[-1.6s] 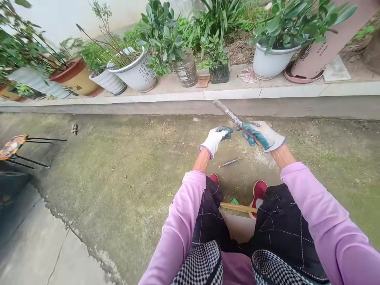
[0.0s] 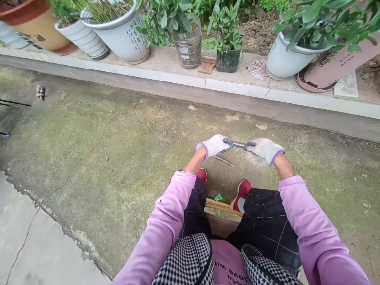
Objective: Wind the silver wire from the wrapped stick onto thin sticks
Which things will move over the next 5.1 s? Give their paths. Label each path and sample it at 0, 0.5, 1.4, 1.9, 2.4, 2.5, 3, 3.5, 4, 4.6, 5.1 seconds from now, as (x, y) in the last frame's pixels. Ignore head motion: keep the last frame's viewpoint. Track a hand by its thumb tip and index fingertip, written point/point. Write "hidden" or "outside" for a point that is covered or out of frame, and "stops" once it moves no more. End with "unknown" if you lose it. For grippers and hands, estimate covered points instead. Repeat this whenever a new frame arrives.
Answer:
thick wire-wrapped wooden stick: (241, 145) (247, 124) (240, 150) (243, 131) (243, 127) (239, 131) (238, 152) (237, 145) (240, 141) (245, 128) (236, 157)
thin wire-wrapped stick: (223, 160) (225, 158) (229, 158) (223, 168) (230, 157) (230, 156) (215, 170) (214, 169) (216, 165) (216, 165) (211, 167)
left hand: (230, 148)/(230, 149) (232, 143)/(234, 141) (223, 143)/(229, 140) (233, 141)/(234, 139) (231, 137)/(232, 137) (228, 135)/(230, 135) (227, 143)/(228, 142) (224, 137)/(228, 137) (225, 137)/(229, 138) (234, 138)/(234, 136) (232, 146)/(232, 145)
right hand: (240, 150)/(252, 152) (248, 134)/(248, 139) (241, 154)/(250, 156) (241, 135)/(249, 139) (243, 135)/(245, 138) (242, 140)/(245, 144) (241, 157)/(245, 158) (238, 151)/(237, 149) (241, 145)/(244, 148) (240, 132)/(244, 134) (238, 162)/(243, 161)

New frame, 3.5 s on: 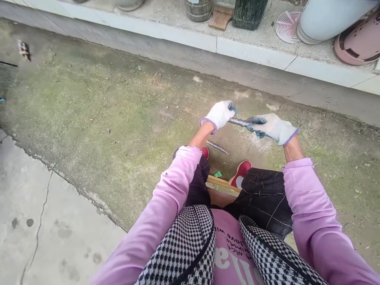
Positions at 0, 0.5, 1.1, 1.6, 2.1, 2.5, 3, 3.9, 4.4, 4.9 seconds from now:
thick wire-wrapped wooden stick: (245, 123) (249, 120) (258, 104) (242, 136) (255, 109) (258, 107) (242, 134) (246, 119) (249, 113) (252, 109)
thin wire-wrapped stick: (217, 147) (220, 144) (220, 143) (215, 145) (213, 145) (212, 145) (210, 143) (210, 144) (210, 146) (213, 143)
left hand: (232, 114)/(235, 114) (233, 113)/(236, 115) (243, 116)/(244, 113) (239, 125)/(239, 123) (243, 126)/(249, 122) (236, 130)/(240, 130) (229, 121)/(231, 124) (233, 123)/(235, 125) (233, 128)/(234, 129) (238, 124)/(242, 124)
right hand: (245, 130)/(243, 128) (249, 124)/(251, 128) (252, 108)/(254, 112) (244, 141)/(249, 141) (253, 115)/(257, 117) (256, 116)/(256, 120) (244, 141)/(240, 136) (247, 128)/(251, 126) unknown

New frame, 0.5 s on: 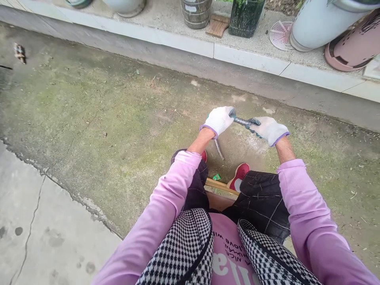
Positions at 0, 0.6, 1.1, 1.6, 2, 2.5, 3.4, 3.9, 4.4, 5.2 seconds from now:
thick wire-wrapped wooden stick: (246, 123) (254, 109) (240, 140) (252, 113) (254, 112) (239, 138) (243, 123) (246, 118) (249, 113) (251, 112)
thin wire-wrapped stick: (218, 147) (218, 146) (213, 149) (211, 148) (210, 148) (208, 147) (208, 148) (208, 150) (211, 146) (210, 147)
left hand: (230, 118)/(234, 119) (240, 120)/(241, 117) (236, 129)/(237, 127) (240, 130)/(246, 126) (234, 133)/(237, 133) (226, 125)/(228, 128) (230, 127)/(233, 129) (230, 132)/(232, 133) (235, 128)/(239, 128) (238, 126)/(239, 126)
right hand: (246, 128)/(249, 131) (248, 112)/(251, 116) (242, 145)/(247, 144) (250, 119)/(254, 121) (253, 121)/(253, 124) (241, 144)/(238, 139) (245, 132)/(248, 130) unknown

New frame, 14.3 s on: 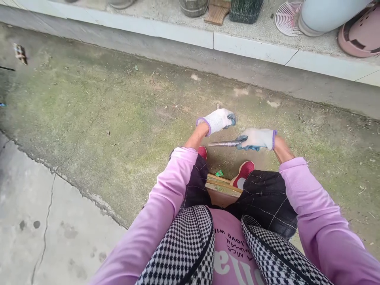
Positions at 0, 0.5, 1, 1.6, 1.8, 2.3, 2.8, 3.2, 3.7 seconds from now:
thick wire-wrapped wooden stick: (232, 143) (262, 96) (238, 141) (257, 100) (244, 116) (247, 120) (257, 99) (233, 138) (249, 117)
thin wire-wrapped stick: (218, 111) (221, 110) (227, 116) (228, 118) (226, 123) (229, 115) (231, 119) (230, 115) hidden
right hand: (232, 152)/(243, 147) (254, 105)/(258, 108) (240, 148)/(247, 146) (247, 110)/(256, 111) (245, 132)/(247, 127) (247, 129)/(254, 127) (251, 113)/(258, 111) (237, 149)/(241, 145) (247, 127)/(256, 125)

